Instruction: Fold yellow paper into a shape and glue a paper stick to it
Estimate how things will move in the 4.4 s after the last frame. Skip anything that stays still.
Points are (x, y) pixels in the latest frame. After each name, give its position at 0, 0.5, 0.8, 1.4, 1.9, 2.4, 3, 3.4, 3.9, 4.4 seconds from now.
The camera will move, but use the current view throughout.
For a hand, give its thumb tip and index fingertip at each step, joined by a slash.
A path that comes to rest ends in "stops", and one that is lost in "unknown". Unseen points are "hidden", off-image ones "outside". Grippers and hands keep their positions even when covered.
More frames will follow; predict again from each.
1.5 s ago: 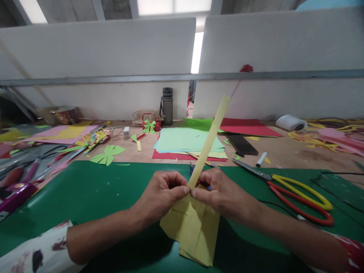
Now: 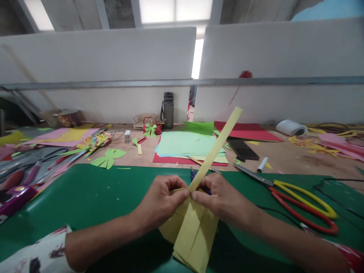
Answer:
folded yellow paper with attached long strip: (193, 206) (193, 202) (194, 192) (202, 156) (191, 169) (184, 170) (183, 170) (182, 165) (181, 164) (178, 166)
left hand: (191, 191)/(188, 197) (189, 188)/(188, 195) (190, 179)/(187, 171) (183, 172)/(179, 169) (187, 160)/(194, 168) (188, 171)/(190, 170) (190, 175)/(192, 172) (189, 178)/(192, 172) (193, 181)/(196, 173) (187, 173)/(187, 162)
right hand: (194, 195)/(192, 201) (196, 193)/(191, 199) (194, 182)/(188, 183) (215, 151)/(210, 153) (204, 177)/(198, 178) (197, 186)/(192, 189) (196, 182)/(193, 186) (192, 181)/(193, 186) (191, 182)/(193, 179) (197, 185)/(194, 189)

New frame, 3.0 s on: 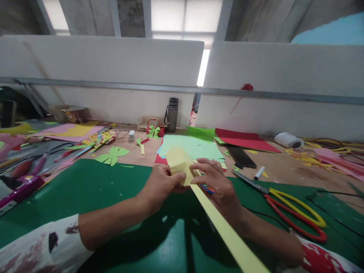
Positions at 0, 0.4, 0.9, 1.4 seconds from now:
left hand: (191, 176)/(192, 174) (190, 179)/(193, 174) (194, 181)/(196, 175) (189, 173)/(188, 164)

